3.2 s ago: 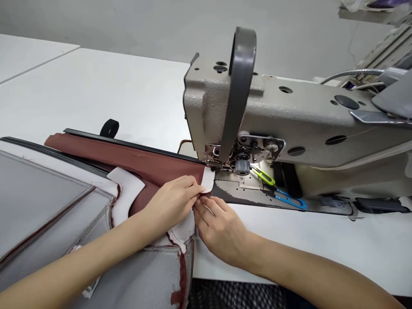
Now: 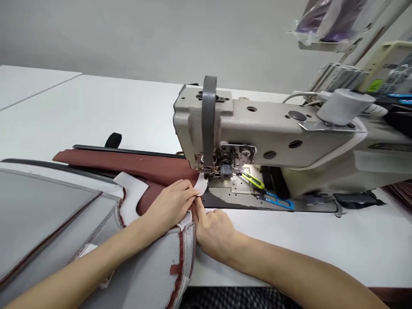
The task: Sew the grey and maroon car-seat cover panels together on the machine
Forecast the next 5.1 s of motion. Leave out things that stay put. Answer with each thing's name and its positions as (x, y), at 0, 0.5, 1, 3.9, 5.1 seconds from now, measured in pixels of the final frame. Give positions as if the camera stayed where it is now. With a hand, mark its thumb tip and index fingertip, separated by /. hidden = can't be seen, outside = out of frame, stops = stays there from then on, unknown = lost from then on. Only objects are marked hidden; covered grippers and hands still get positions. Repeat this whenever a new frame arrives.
grey and maroon car-seat cover: (87, 215) (90, 222) (97, 216) (118, 164) (104, 180)
left hand: (192, 195)/(198, 199) (199, 190)/(204, 190) (202, 188)/(203, 195) (169, 193)/(186, 186) (196, 197)/(206, 193)
right hand: (201, 223)/(191, 204) (208, 208)/(200, 200) (209, 210)/(200, 206) (214, 218)/(198, 206) (211, 210)/(201, 199)

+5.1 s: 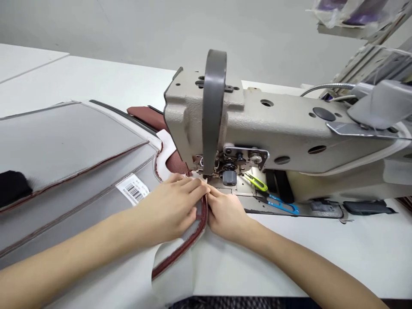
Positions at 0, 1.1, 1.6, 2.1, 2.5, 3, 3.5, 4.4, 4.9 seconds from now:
grey and maroon car-seat cover: (87, 180) (104, 167) (96, 171) (93, 180) (74, 190) (85, 192) (75, 185) (73, 185) (82, 163)
left hand: (194, 200)/(205, 196) (187, 191)/(193, 201) (191, 187)/(197, 196) (210, 232)/(208, 202) (170, 207)/(175, 205) (192, 198)/(194, 195) (187, 205)/(202, 189) (198, 194)/(201, 188) (194, 186)/(201, 182)
right hand: (209, 213)/(200, 199) (211, 203)/(200, 200) (215, 200)/(203, 195) (214, 190)/(205, 183) (211, 187)/(202, 183) (210, 187)/(203, 182) (214, 204)/(204, 189) (219, 195)/(209, 184) (205, 210)/(196, 202)

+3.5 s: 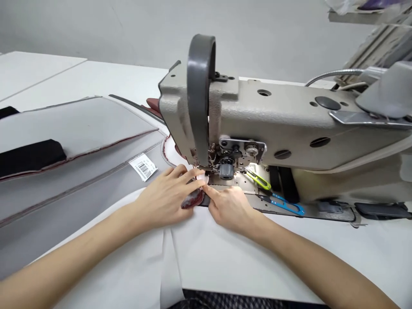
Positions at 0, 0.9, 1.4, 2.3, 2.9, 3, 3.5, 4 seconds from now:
grey and maroon car-seat cover: (84, 176) (82, 176) (90, 157) (98, 151) (98, 146) (95, 145) (97, 151) (98, 138)
left hand: (188, 201)/(203, 186) (199, 191)/(202, 185) (195, 182)/(202, 179) (202, 181)/(202, 180) (194, 183)/(205, 182) stops
right hand: (215, 200)/(205, 186) (220, 192)/(211, 181) (206, 206)/(197, 199) unknown

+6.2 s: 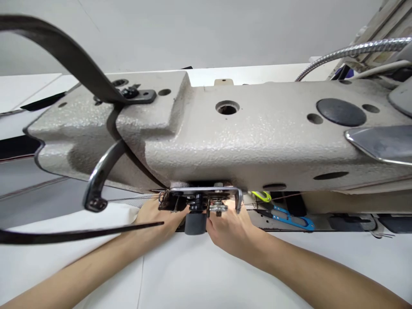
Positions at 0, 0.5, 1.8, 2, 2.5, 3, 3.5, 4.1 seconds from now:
grey and maroon car-seat cover: (45, 197) (41, 195) (38, 207) (24, 214) (41, 208) (50, 199) (53, 193) (46, 197)
left hand: (183, 209)/(190, 211) (187, 201)/(187, 201) (181, 210)/(193, 204) (181, 208)/(190, 206) (185, 210)/(189, 210) (187, 206)/(193, 204) (190, 198)/(193, 199) (188, 203)/(192, 206)
right hand: (211, 213)/(202, 209) (208, 214)/(201, 214) (184, 291)/(178, 272) (211, 219)/(200, 207) (207, 215)/(197, 207) (206, 211)/(198, 204) (206, 209)/(200, 204) (206, 212)/(196, 208)

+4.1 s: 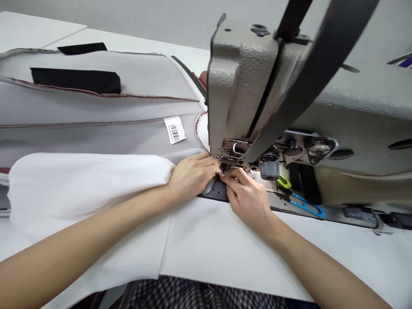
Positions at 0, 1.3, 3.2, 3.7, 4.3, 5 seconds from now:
grey and maroon car-seat cover: (103, 130) outside hidden outside outside outside
green thread snips: (284, 182) (284, 182) (284, 182) (284, 182) (284, 182) (283, 193)
left hand: (218, 170)/(217, 176) outside unknown
right hand: (231, 182)/(220, 178) (151, 228)/(135, 208) unknown

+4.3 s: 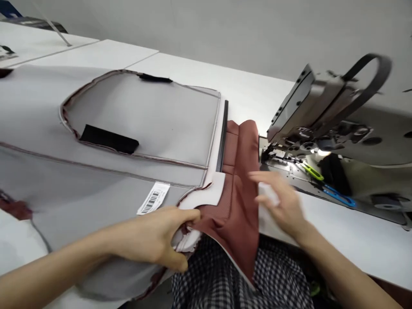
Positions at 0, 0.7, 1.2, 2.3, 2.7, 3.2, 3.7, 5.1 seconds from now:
grey and maroon car-seat cover: (122, 172) (133, 178) (155, 178) (166, 180) (165, 184) (164, 183) (140, 166) (161, 160)
green thread snips: (311, 171) (321, 179) (205, 300) (189, 296) outside (205, 299) (239, 201) (218, 202)
left hand: (179, 263)/(192, 236) (190, 261)/(190, 242) (191, 250)/(195, 245) (189, 250)/(193, 244) (194, 253)/(191, 244) (191, 247)/(187, 240) (202, 184)/(194, 181) (202, 200)/(196, 201)
right hand: (255, 196)/(250, 183) (321, 186)/(333, 182) outside outside outside (218, 297)/(212, 302) (225, 202)/(224, 196) (197, 207)/(207, 209)

